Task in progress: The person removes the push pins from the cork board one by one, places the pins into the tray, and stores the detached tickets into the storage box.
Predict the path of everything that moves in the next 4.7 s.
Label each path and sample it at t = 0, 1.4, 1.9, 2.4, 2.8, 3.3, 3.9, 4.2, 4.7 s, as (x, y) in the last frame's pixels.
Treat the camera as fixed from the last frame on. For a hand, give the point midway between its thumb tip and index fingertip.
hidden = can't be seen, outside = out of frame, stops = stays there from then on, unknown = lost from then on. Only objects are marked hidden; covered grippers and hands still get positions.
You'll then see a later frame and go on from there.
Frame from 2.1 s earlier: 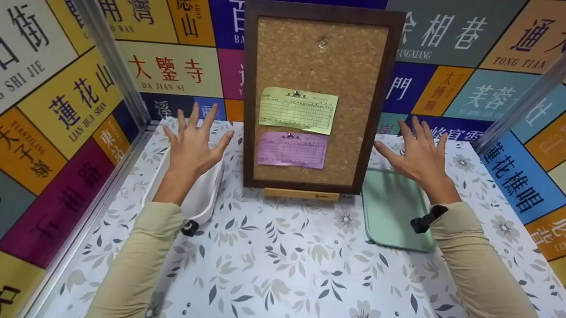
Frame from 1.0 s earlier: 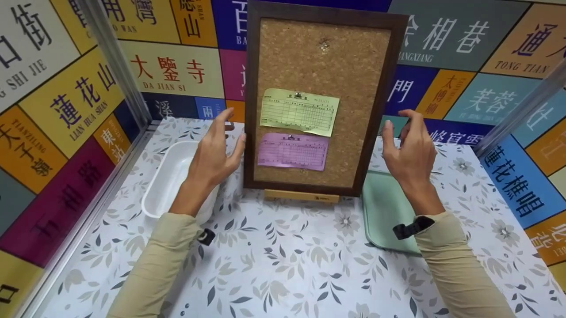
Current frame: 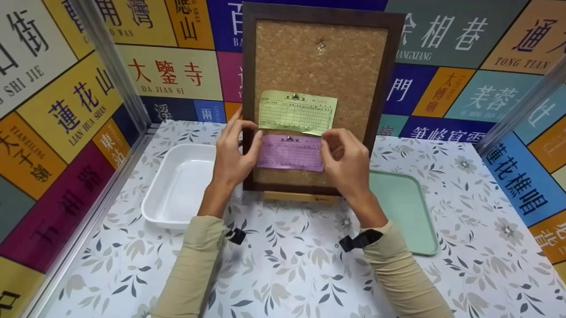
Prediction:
pink paper ticket: (291, 153) (286, 152) (285, 152) (285, 152) (285, 152) (284, 152) (285, 152) (281, 153) (276, 148)
small metal push pin: (289, 138) (289, 138) (289, 139) (289, 139) (288, 139) (287, 142) (295, 149) (303, 154) (323, 155)
left hand: (264, 128) (266, 137) (266, 137) (266, 137) (266, 136) (265, 137) (261, 135) (258, 133) (249, 128)
right hand: (329, 135) (296, 137) (296, 138) (295, 138) (295, 138) (294, 142) (301, 148) (310, 151) (331, 152)

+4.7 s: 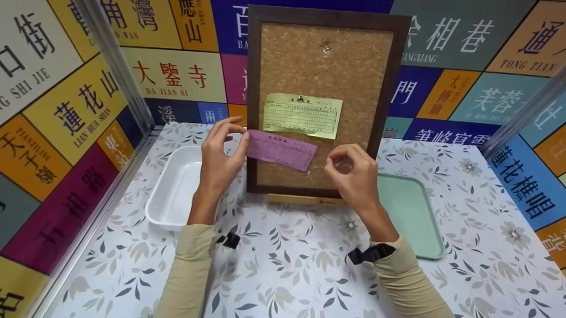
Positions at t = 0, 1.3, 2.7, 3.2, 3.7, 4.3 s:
pink paper ticket: (280, 150) (267, 153) (223, 162) (215, 164) (203, 172) (198, 186)
small metal push pin: (328, 158) (373, 168) (390, 173) (391, 173) (391, 175) (386, 181)
left hand: (254, 130) (239, 123) (213, 126) (204, 129) (202, 135) (206, 152)
right hand: (336, 155) (380, 166) (396, 170) (397, 171) (396, 172) (392, 178)

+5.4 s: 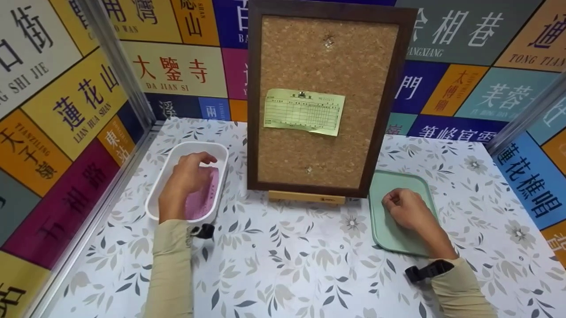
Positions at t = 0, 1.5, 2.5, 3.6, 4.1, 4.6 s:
left hand: (220, 161) (240, 137) (263, 120) (272, 112) (273, 114) (274, 117)
right hand: (390, 197) (395, 170) (372, 147) (336, 118) (319, 105) (313, 97)

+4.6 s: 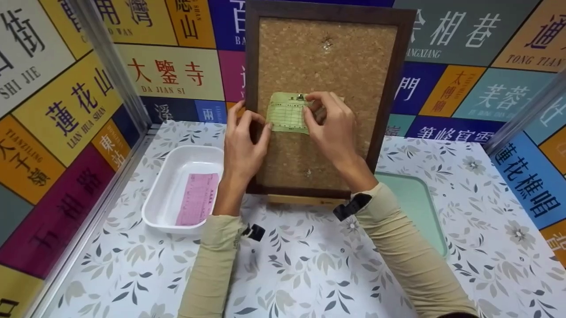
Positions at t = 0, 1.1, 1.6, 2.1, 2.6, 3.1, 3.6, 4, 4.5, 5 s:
yellow-green paper ticket: (301, 114) (298, 114) (297, 114) (296, 114) (296, 114) (297, 115) (296, 118) (295, 122) (294, 128) (279, 139)
small metal push pin: (300, 96) (300, 97) (299, 97) (299, 100) (300, 101) (303, 109) (315, 119) (331, 125) (361, 136) (384, 150)
left hand: (272, 120) (272, 120) (272, 120) (272, 120) (271, 119) (268, 119) (265, 120) (262, 119) (261, 119) (248, 126)
right hand: (312, 100) (308, 94) (306, 95) (305, 99) (306, 99) (310, 108) (323, 117) (338, 123) (367, 134) (391, 148)

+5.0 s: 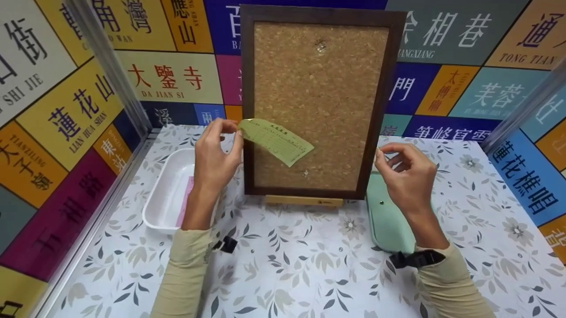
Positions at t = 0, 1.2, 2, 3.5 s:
yellow-green paper ticket: (276, 140) (233, 171) (204, 178) (198, 190)
small metal push pin: (378, 149) (394, 176) (391, 181) (388, 204)
left hand: (245, 127) (222, 137) (206, 140) (199, 160)
right hand: (385, 147) (399, 173) (396, 178) (394, 199)

